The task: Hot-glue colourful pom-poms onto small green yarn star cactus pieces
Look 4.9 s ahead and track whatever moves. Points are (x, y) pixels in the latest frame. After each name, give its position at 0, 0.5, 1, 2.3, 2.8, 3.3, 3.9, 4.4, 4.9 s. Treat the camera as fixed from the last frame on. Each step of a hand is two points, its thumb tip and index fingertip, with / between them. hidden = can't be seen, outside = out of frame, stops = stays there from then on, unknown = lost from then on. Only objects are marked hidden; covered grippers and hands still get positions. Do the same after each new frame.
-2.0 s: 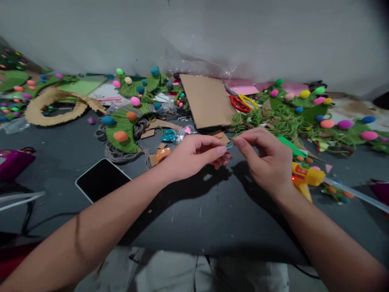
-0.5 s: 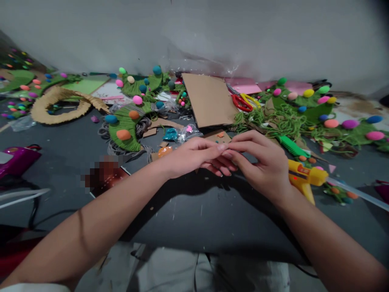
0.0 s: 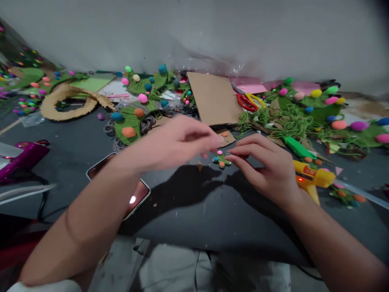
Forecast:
left hand: (234, 156)/(224, 164) (125, 181)/(137, 164) (128, 179)/(140, 158) (228, 164)/(226, 167) (224, 156)/(221, 163) (227, 158)/(226, 166) (230, 156)/(225, 164) (229, 160)/(227, 163) (229, 156)/(233, 161)
right hand: (230, 159)/(229, 157) (227, 164)/(228, 162) (229, 164)/(229, 162) (223, 166)/(216, 152) (226, 162)/(223, 156) (229, 160)/(218, 154) (231, 157)/(219, 152) (227, 157)/(218, 150) (234, 146)/(229, 142)

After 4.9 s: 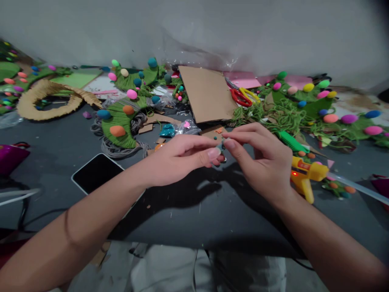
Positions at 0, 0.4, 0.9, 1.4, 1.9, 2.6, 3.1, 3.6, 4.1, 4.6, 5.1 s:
small teal clay piece: (221, 145) (217, 148) (215, 152) (217, 150) (219, 147) (220, 148) (216, 150) (216, 149) (215, 148) (218, 148) (223, 145)
left hand: (223, 153)/(228, 158) (225, 158)/(224, 158) (224, 161)/(225, 161) (224, 169)/(229, 157) (226, 165)/(226, 153) (224, 157)/(219, 162) (224, 160)/(220, 161) (227, 160)/(224, 159) (225, 157)/(222, 157) (224, 157)/(220, 160) (223, 159)/(219, 161)
right hand: (228, 143)/(223, 139) (223, 146)/(219, 147) (221, 153)/(215, 149) (221, 152)/(217, 143) (221, 148)/(219, 139) (226, 142)/(225, 147) (220, 148)/(219, 153) (217, 150)/(216, 150) (219, 146)/(217, 148) (223, 143)/(223, 148) (229, 138)/(229, 142)

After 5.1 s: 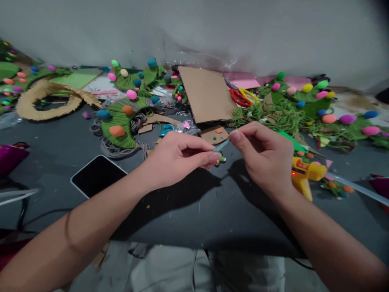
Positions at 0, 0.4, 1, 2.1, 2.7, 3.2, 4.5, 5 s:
small teal clay piece: (222, 145) (223, 142) (221, 157) (218, 168) (215, 157) (221, 157) (220, 148) (221, 146)
left hand: (222, 159)/(219, 161) (225, 162)/(223, 154) (226, 164)/(224, 159) (224, 173)/(215, 164) (225, 168)/(223, 161) (224, 160)/(220, 164) (220, 145)/(217, 157) (220, 147)/(219, 154)
right hand: (228, 138)/(228, 142) (231, 138)/(230, 140) (215, 149)/(214, 149) (215, 168)/(198, 141) (215, 156)/(207, 139) (221, 167)/(213, 143) (226, 152)/(221, 148) (226, 149)/(221, 143)

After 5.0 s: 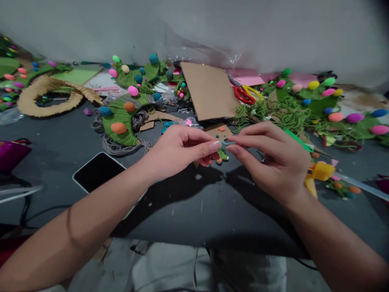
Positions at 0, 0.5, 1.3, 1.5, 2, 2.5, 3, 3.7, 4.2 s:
left hand: (225, 145)/(223, 152) (227, 150)/(220, 160) (229, 152)/(221, 162) (226, 142)/(221, 157) (230, 154)/(223, 160) (229, 158)/(230, 153) (229, 162)/(228, 152) (226, 154)/(224, 157) (229, 159)/(227, 155)
right hand: (231, 147)/(226, 140) (227, 152)/(222, 151) (226, 152)/(217, 150) (235, 141)/(230, 134) (226, 148)/(223, 148) (224, 148)/(221, 141) (226, 145)/(224, 137) (228, 142)/(227, 143) (219, 151)/(215, 144)

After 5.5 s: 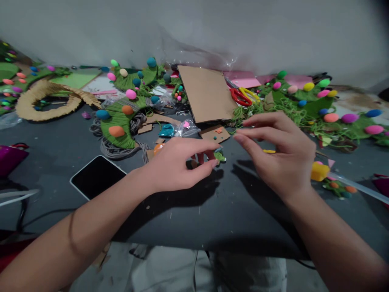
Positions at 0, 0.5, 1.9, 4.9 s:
small teal clay piece: (235, 133) (224, 149) hidden hidden
left hand: (215, 165)/(222, 152) (212, 177)/(237, 154) (206, 155)/(226, 138) (217, 140)/(214, 156)
right hand: (237, 138)/(238, 146) (223, 156)/(217, 146) (233, 148)/(228, 146) unknown

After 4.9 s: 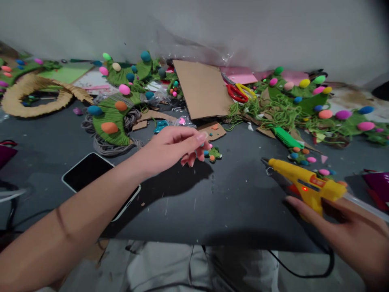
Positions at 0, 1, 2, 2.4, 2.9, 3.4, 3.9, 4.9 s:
yellow hot glue gun: hidden (266, 155) (265, 157) (282, 152) (275, 142) stops
left hand: (211, 136)/(209, 152) (208, 149)/(202, 153) (210, 163)/(212, 161) (209, 158)/(211, 156) (210, 155)/(211, 152) (214, 153)/(214, 156) (218, 157)/(215, 166) (201, 154)/(204, 152)

